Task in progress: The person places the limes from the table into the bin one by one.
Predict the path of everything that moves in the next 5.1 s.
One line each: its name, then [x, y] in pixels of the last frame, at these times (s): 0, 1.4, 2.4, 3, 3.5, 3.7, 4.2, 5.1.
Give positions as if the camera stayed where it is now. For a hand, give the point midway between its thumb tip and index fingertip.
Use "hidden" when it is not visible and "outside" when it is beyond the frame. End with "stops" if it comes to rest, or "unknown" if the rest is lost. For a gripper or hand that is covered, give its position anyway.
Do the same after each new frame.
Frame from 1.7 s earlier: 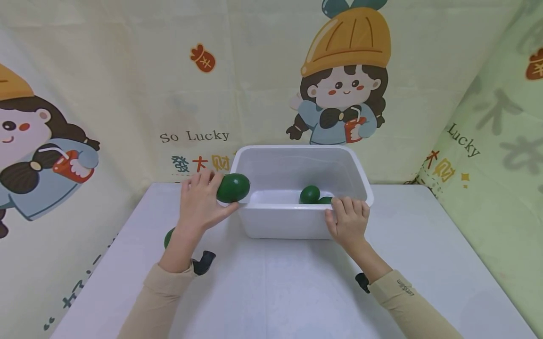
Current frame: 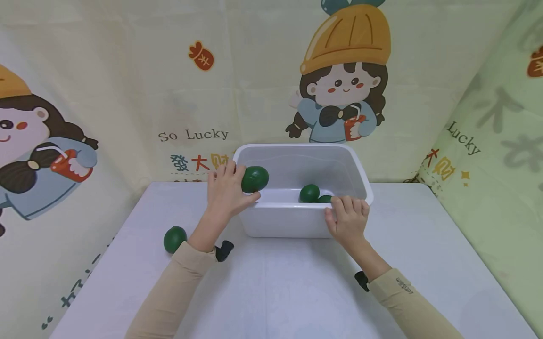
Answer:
green lime: [254, 179] [267, 195] stops
left hand: [250, 180] [245, 181] [224, 184] [197, 195] [183, 206] [177, 209] [165, 219] [166, 238]

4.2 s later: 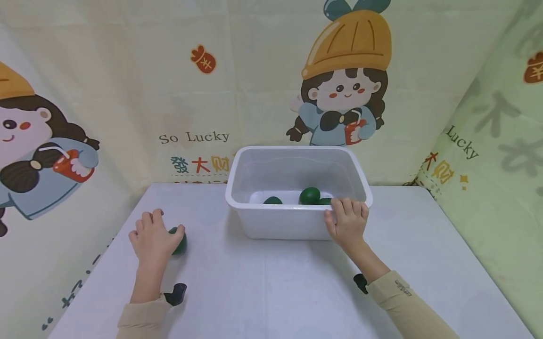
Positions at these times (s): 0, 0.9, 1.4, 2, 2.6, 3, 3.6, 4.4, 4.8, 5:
green lime: [178, 241] [178, 241] [178, 241] [178, 241] [174, 239] [174, 238] [172, 235] [171, 233] [172, 233] [174, 230]
left hand: [166, 222] [167, 240] [170, 247] [170, 250] [169, 249] [168, 250] [168, 250] [167, 250] [169, 248] [172, 244]

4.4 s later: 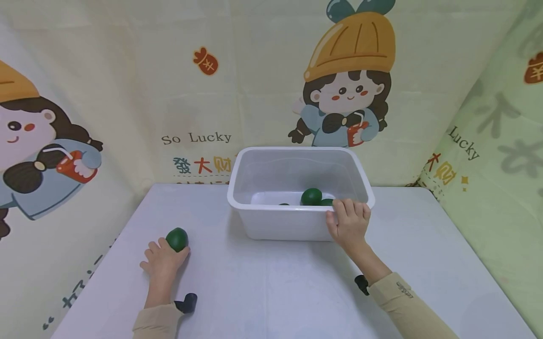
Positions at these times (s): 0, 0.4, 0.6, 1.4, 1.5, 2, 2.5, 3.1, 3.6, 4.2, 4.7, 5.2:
green lime: [177, 239] [178, 238] [181, 235] [190, 220] [191, 218] [192, 209] [195, 200] [204, 191] [213, 184] [217, 178] [226, 172] [237, 169]
left hand: [171, 251] [173, 249] [175, 245] [184, 228] [185, 226] [186, 217] [190, 208] [200, 198] [209, 191] [213, 183] [221, 176] [232, 173]

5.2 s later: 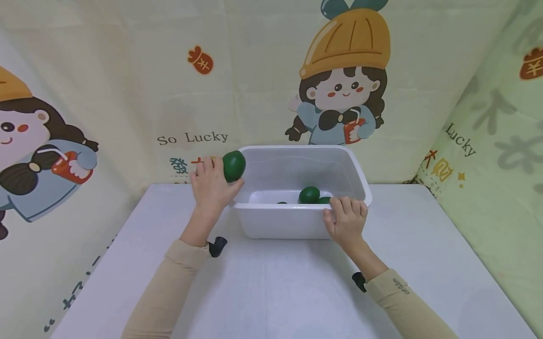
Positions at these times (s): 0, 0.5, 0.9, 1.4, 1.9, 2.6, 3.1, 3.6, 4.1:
green lime: [233, 167] [245, 166] [252, 167] [259, 170] [265, 170] [268, 169] [268, 171] [269, 194] [269, 194]
left hand: [228, 171] [240, 170] [248, 170] [256, 173] [261, 173] stops

